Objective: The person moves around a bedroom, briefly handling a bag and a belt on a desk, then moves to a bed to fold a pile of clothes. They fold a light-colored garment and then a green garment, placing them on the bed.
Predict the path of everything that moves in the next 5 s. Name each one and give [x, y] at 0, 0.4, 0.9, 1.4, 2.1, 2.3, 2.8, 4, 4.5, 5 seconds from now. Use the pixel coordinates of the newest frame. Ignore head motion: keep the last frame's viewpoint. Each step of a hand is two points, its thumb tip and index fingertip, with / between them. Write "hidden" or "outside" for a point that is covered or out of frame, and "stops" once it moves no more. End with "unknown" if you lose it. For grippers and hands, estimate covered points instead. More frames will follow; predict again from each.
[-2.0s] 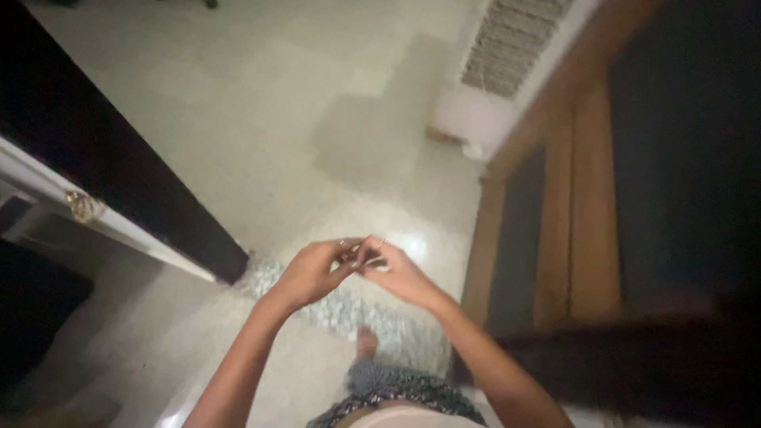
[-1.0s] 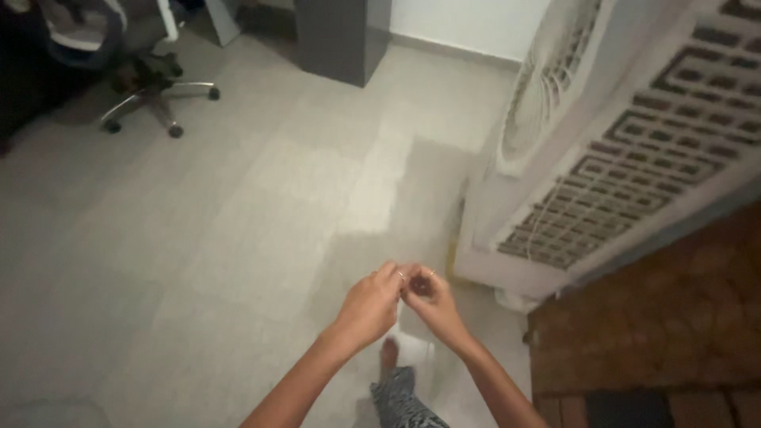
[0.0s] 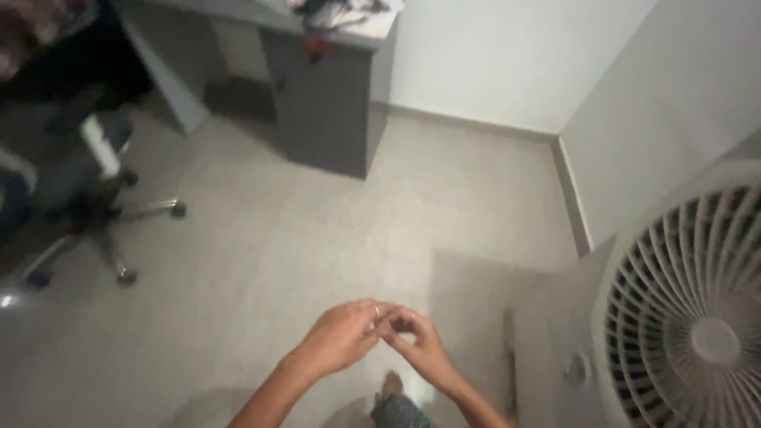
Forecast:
navy blue shoulder bag: hidden [335, 3] [335, 3] [335, 3] [335, 3] [335, 3] outside outside outside outside
left hand: [381, 332]/[397, 309] [326, 234]/[332, 208] [287, 146]/[289, 134] [322, 68]/[326, 64] [295, 13]/[303, 14] [295, 7]/[302, 8] outside outside outside outside
right hand: [381, 331]/[379, 327] [333, 225]/[332, 223] [289, 135]/[288, 135] [326, 70]/[325, 69] [359, 21]/[371, 20] [351, 24]/[369, 36] outside [306, 6]/outside outside outside

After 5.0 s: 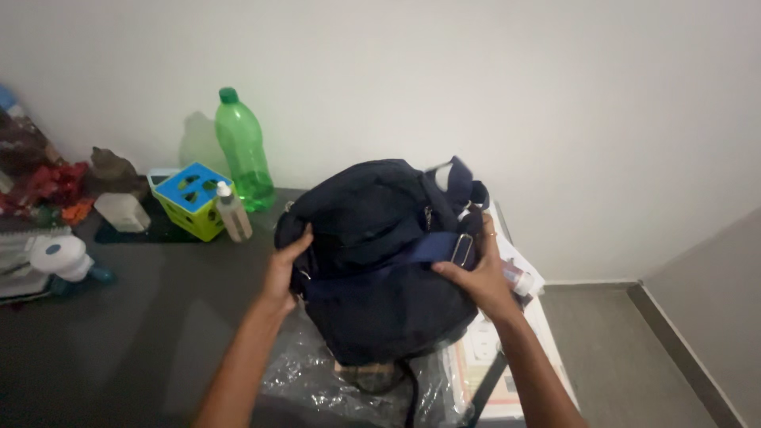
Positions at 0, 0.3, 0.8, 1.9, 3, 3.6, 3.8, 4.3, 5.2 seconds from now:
navy blue shoulder bag: [378, 262] [383, 293] [469, 229] [475, 203] [479, 207] [479, 207] [479, 207] [479, 207] hidden
black belt: [410, 388] [410, 388] [410, 388] [410, 388] [442, 382] [574, 367] [597, 398] outside outside
left hand: [308, 235]/[317, 221] [328, 254]/[342, 245] [338, 253]/[339, 244] [375, 307]/[359, 283] [425, 350]/[423, 284] [486, 348]/[485, 337] [503, 401]/[514, 340] outside outside
right hand: [435, 269]/[470, 212] [430, 304]/[439, 263] [494, 240]/[501, 222] [478, 254]/[472, 213] [444, 337]/[432, 309] [729, 391]/[719, 394] outside outside outside

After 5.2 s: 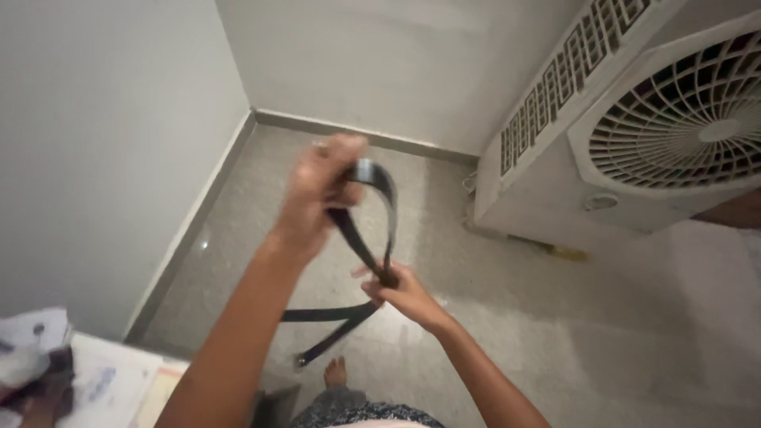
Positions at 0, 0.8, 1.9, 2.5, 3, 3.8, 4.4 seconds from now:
black belt: [369, 244] [437, 203] [568, 141] outside hidden outside outside
left hand: [356, 149]/[346, 172] [456, 234]/[449, 210] [612, 69]/[598, 72] outside outside outside outside
right hand: [364, 290]/[358, 273] [441, 201]/[437, 157] [582, 170]/[542, 158] outside unknown

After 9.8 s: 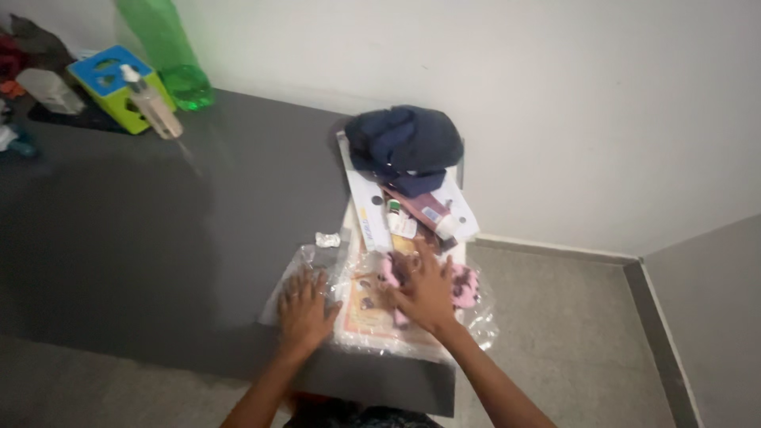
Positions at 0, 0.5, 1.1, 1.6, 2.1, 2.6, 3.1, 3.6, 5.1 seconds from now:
pink leopard-print headband: [434, 283] [428, 300] stops
small clear spray bottle: [152, 105] [152, 105] [152, 105] [152, 105] [152, 105] [152, 105] [150, 114] [177, 121] [262, 185]
left hand: [339, 302]/[320, 269] [285, 311]/[255, 277] [264, 314]/[233, 285] [110, 406]/[93, 383] [14, 406]/[8, 394] outside outside outside [74, 187]/[82, 180]
right hand: [386, 288]/[395, 249] [317, 251]/[315, 233] [327, 307]/[329, 289] [90, 419]/[76, 409] [49, 365]/[30, 362] [150, 202]/[160, 161] [167, 123]/[207, 84] [211, 127]/[239, 101] [190, 76]/[243, 13]

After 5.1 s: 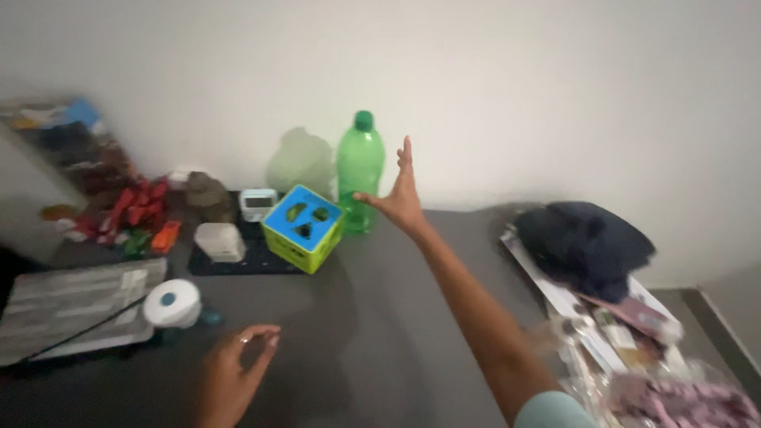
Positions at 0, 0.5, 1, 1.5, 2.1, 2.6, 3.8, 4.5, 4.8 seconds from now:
small clear spray bottle: [553, 335] [553, 335] [553, 335] [553, 335] [553, 335] [553, 335] [553, 335] [553, 335] [531, 304]
green plastic bottle: [360, 171] [426, 187] [522, 205] stops
blue and green shape-sorter cube: [303, 228] [303, 228] [303, 228] [303, 228] [341, 224] [350, 217] [341, 211] stops
white and teal round toy: [175, 307] [175, 307] [175, 307] [175, 307] [175, 307] [169, 306] [403, 220] [392, 221] [392, 221]
left hand: [273, 339]/[273, 328] [250, 342]/[250, 333] [290, 328]/[292, 319] [267, 345]/[269, 335] [234, 359]/[237, 349] [204, 330]/[172, 297] [378, 258]/[376, 239] [341, 265]/[344, 221] [340, 267]/[343, 226]
right hand: [354, 198]/[413, 137] [415, 197]/[472, 162] [513, 213]/[581, 188] [391, 216]/[414, 187] [349, 247]/[320, 195] [365, 235]/[323, 183] [395, 233]/[411, 205] [534, 306]/[550, 271] [521, 298]/[531, 281]

